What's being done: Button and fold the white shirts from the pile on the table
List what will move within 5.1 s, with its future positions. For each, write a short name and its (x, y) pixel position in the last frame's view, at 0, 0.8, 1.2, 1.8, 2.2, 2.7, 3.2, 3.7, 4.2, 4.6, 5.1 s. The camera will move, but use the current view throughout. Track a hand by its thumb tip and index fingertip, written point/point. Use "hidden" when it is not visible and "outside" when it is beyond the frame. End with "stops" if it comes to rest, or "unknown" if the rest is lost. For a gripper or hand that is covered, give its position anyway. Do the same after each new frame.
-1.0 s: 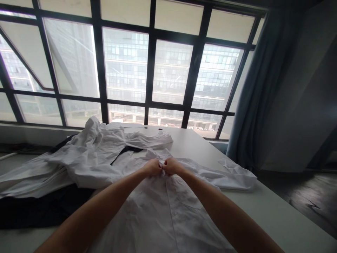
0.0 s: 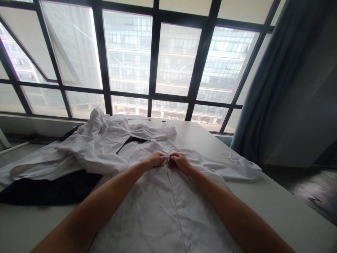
white button-up shirt: (171, 191) (172, 191) (172, 190) (172, 196) (169, 188) (170, 190) (171, 195) stops
left hand: (169, 158)/(164, 162) (172, 157)/(165, 163) (166, 157)/(165, 157) (165, 171)/(165, 162) (159, 149)/(160, 145) (153, 147)/(156, 148) (153, 151)/(155, 151) (156, 148)/(153, 145) (156, 148)/(154, 144) (157, 148)/(157, 146) (155, 146)/(153, 150)
right hand: (170, 159)/(169, 159) (167, 160)/(168, 161) (170, 157)/(170, 159) (173, 163)/(178, 161) (169, 154)/(169, 151) (173, 151)/(172, 148) (159, 153)/(160, 152) (158, 158)/(160, 160) (162, 157)/(161, 155) (161, 153)/(164, 154) (173, 148)/(172, 146)

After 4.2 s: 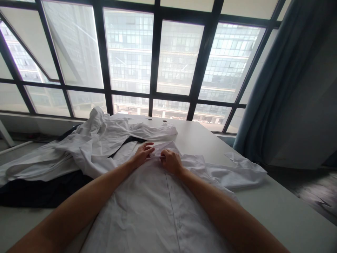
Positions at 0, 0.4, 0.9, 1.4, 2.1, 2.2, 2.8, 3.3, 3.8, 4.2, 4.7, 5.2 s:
left hand: (155, 149)/(153, 144) (156, 149)/(156, 147) (154, 147)/(151, 150) (154, 147)/(152, 147) (151, 146)/(151, 148) (155, 148)/(155, 146) (162, 158)/(162, 158) (159, 158)/(162, 157) (159, 161)/(163, 161) (162, 157)/(161, 157) (164, 160)/(161, 161) (156, 153)/(159, 150)
right hand: (161, 158)/(160, 156) (160, 154)/(164, 155) (173, 149)/(172, 146) (176, 148)/(174, 144) (178, 162)/(174, 158) (175, 159)/(173, 154) (171, 148)/(170, 143) (170, 152)/(169, 148) (171, 151)/(166, 147) (168, 151)/(170, 150) (175, 149)/(172, 150) (170, 152)/(170, 147)

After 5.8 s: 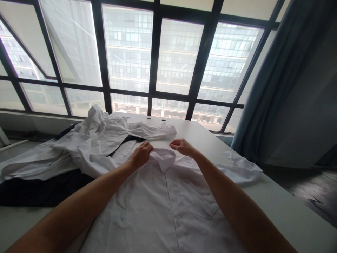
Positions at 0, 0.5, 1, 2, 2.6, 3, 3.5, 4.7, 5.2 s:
white button-up shirt: (170, 200) (170, 200) (169, 199) (165, 183) (165, 184) (166, 183) (166, 181) (163, 182) (157, 175)
left hand: (152, 149)/(153, 151) (153, 148)/(152, 151) (147, 153)/(146, 153) (139, 143)/(133, 145) (153, 147)/(154, 147) (154, 149)/(153, 150) (154, 142)/(151, 142) unknown
right hand: (169, 149)/(169, 149) (175, 150)/(179, 154) (183, 154)/(182, 152) (191, 147)/(192, 146) (154, 150)/(158, 149) (163, 150)/(162, 150) (169, 150)/(171, 151) (188, 149)/(189, 148) (181, 142)/(181, 137)

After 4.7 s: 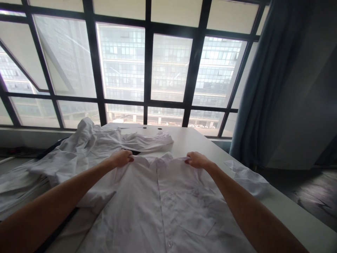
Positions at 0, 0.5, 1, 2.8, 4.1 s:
white button-up shirt: (161, 204) (153, 196) (154, 205) (159, 204) (159, 209)
right hand: (186, 162)/(187, 161) (178, 155)/(178, 149) (186, 174)/(188, 165) (160, 171)/(160, 176) (159, 174)/(157, 174)

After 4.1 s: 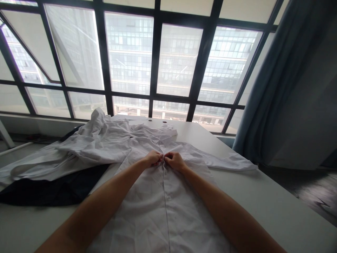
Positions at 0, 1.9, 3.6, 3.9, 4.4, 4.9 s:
white button-up shirt: (164, 186) (164, 186) (164, 187) (165, 187) (164, 190) (163, 195)
left hand: (163, 156)/(161, 161) (165, 154)/(165, 158) (140, 137)/(136, 140) (152, 159)/(151, 156) (115, 164)/(110, 160) (148, 154)/(145, 157)
right hand: (165, 158)/(163, 159) (166, 158)/(164, 159) (170, 162)/(173, 156) (172, 162)/(173, 159) (172, 162)/(173, 161) (173, 156)/(170, 169)

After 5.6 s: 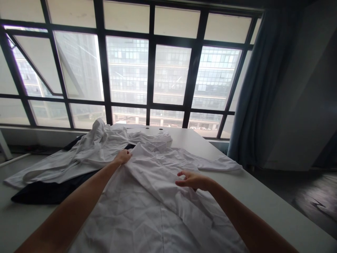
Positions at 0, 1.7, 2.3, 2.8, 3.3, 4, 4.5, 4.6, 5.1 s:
white button-up shirt: (158, 191) (159, 187) (160, 181) (160, 184) (160, 186) (161, 189) (159, 190) (159, 191) (157, 190)
right hand: (177, 184)/(177, 176) (164, 196)/(159, 182) (162, 198)/(156, 185) (161, 195)/(156, 177) (158, 204)/(154, 183) (158, 202)/(154, 184) (202, 163)/(207, 163) (201, 164)/(207, 164) (180, 166)/(177, 156)

